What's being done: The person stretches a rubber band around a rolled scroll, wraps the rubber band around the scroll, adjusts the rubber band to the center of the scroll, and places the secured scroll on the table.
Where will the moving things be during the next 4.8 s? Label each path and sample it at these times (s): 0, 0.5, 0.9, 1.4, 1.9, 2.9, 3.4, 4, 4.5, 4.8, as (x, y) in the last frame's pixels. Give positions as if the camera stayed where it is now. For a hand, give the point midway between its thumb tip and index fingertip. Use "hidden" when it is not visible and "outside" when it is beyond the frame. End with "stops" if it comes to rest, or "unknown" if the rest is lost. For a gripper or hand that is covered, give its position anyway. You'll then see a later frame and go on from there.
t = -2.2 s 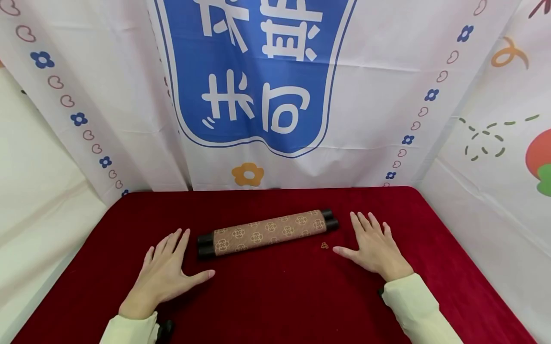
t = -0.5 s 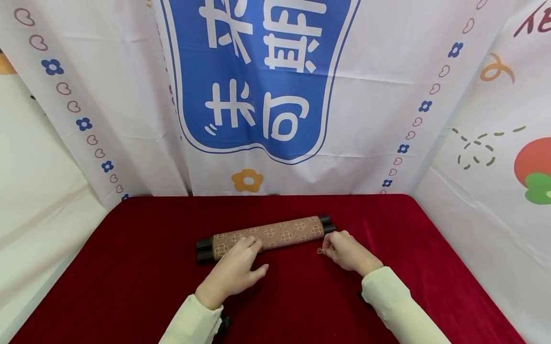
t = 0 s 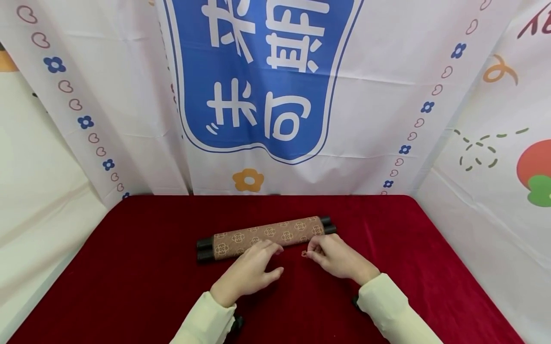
thin rubber band: (305, 254) (295, 262) (292, 265) (288, 261) (290, 265) (289, 265) (284, 253) (296, 263) (301, 266) (299, 267)
left hand: (275, 259) (284, 258) (282, 264) (264, 264) (273, 261) (276, 266) (232, 260) (277, 256) (292, 265) (291, 263)
right hand: (301, 255) (292, 263) (289, 265) (296, 262) (288, 266) (288, 265) (321, 249) (299, 260) (296, 264) (292, 266)

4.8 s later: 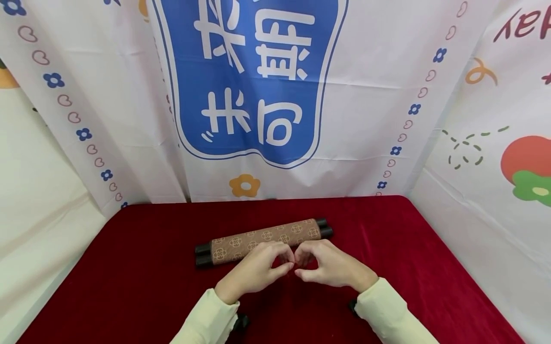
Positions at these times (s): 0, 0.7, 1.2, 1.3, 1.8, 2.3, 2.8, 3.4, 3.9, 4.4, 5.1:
thin rubber band: (294, 268) (291, 268) (297, 266) (300, 264) (310, 260) (320, 260) (329, 258) (335, 257) (337, 256) (337, 255) (343, 253)
left hand: (286, 264) (275, 257) (276, 258) (275, 257) (268, 248) (264, 242) (266, 238) (273, 235) (282, 238) (291, 234) (291, 231)
right hand: (288, 267) (288, 262) (289, 256) (291, 255) (300, 251) (307, 248) (315, 247) (321, 245) (323, 245) (323, 245) (330, 242)

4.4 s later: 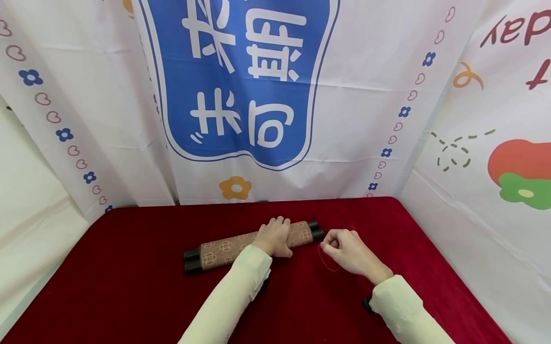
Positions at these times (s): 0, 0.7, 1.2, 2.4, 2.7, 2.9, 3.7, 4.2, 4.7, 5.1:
brown patterned rolled scroll: (257, 244) (255, 245) (247, 253) (240, 274) (240, 274) (240, 274) (240, 274) stops
thin rubber band: (329, 258) (335, 256) (335, 255) (312, 246) (310, 247) (310, 248) (307, 252) (306, 252) (305, 251) (301, 249)
left hand: (282, 237) (283, 233) (277, 240) (276, 261) (276, 260) (276, 258) (276, 257) (278, 258) (279, 262) (279, 263)
right hand: (315, 248) (322, 245) (321, 244) (305, 242) (304, 245) (304, 248) (300, 251) (299, 245) stops

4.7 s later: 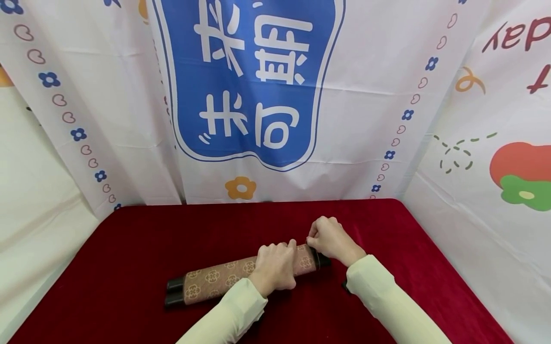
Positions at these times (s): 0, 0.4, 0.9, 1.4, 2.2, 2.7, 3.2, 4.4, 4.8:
brown patterned rolled scroll: (250, 273) (250, 273) (251, 270) (252, 270) (252, 269) (241, 260) (226, 247) (242, 250) (245, 256)
thin rubber band: (309, 249) (306, 247) (305, 251) (302, 249) (301, 234) (307, 254) (305, 247) (311, 232) (303, 252)
left hand: (284, 261) (284, 261) (282, 257) (283, 262) (296, 252) (285, 240) (273, 221) (286, 225) (287, 238)
right hand: (302, 241) (300, 243) (299, 249) (297, 245) (295, 229) (299, 273) (314, 285) (309, 234) (295, 242)

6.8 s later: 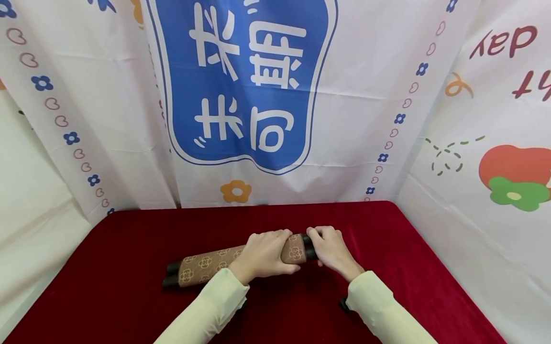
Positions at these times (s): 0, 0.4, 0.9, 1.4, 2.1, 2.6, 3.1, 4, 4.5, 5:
left hand: (288, 254) (295, 250) (292, 251) (281, 252) (279, 251) (262, 255) (269, 254) (254, 259) stops

